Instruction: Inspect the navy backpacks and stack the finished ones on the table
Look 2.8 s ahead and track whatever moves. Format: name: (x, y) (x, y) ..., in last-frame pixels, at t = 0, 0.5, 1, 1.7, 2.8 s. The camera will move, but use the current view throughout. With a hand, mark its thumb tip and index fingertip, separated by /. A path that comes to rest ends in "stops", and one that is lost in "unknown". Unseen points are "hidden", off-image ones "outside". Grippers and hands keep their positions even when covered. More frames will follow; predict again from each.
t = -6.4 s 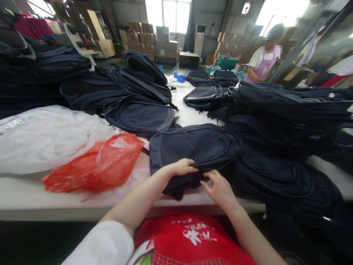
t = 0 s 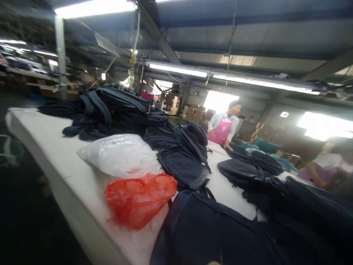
navy backpack: (212, 236) (216, 243) (219, 249) (223, 250) (223, 257)

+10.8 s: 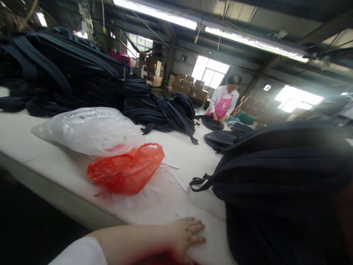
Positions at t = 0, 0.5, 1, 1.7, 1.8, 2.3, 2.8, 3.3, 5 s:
navy backpack: hidden hidden (213, 198) (226, 200) (226, 198) (234, 205) (228, 204) (225, 203) (221, 207)
left hand: outside/(208, 244) (177, 172)/(177, 166) unknown

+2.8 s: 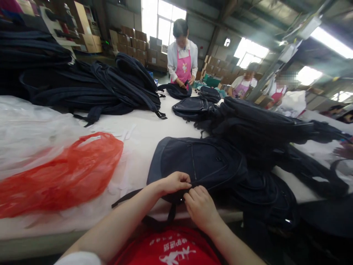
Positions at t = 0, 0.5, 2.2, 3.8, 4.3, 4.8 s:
navy backpack: (197, 168) (195, 168) (192, 171) hidden hidden (190, 172)
red plastic bag: (69, 175) (69, 175) (69, 175) (89, 178) (72, 155) (82, 171)
small white plastic packet: hidden hidden hidden hidden outside (153, 171)
left hand: (193, 187)/(188, 187) (192, 188)/(185, 188) (193, 166)/(200, 174) (82, 201)/(80, 187) outside (130, 181)/(138, 177)
right hand: (188, 200)/(188, 202) (225, 179)/(223, 179) (205, 176)/(207, 171) unknown

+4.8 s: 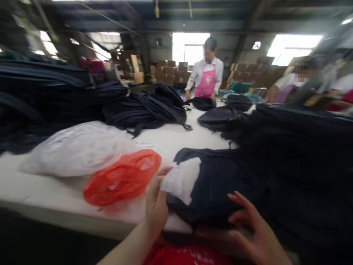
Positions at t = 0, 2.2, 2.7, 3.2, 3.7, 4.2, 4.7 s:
navy backpack: (218, 185) (214, 193) (208, 187) (206, 189) (204, 185) (210, 188) (209, 190)
left hand: (164, 185)/(170, 182) (227, 230)/(240, 234) (221, 197)/(229, 192) (231, 211)/(235, 199) (233, 222)/(242, 217) (232, 231)/(244, 221) (266, 207)/(273, 195)

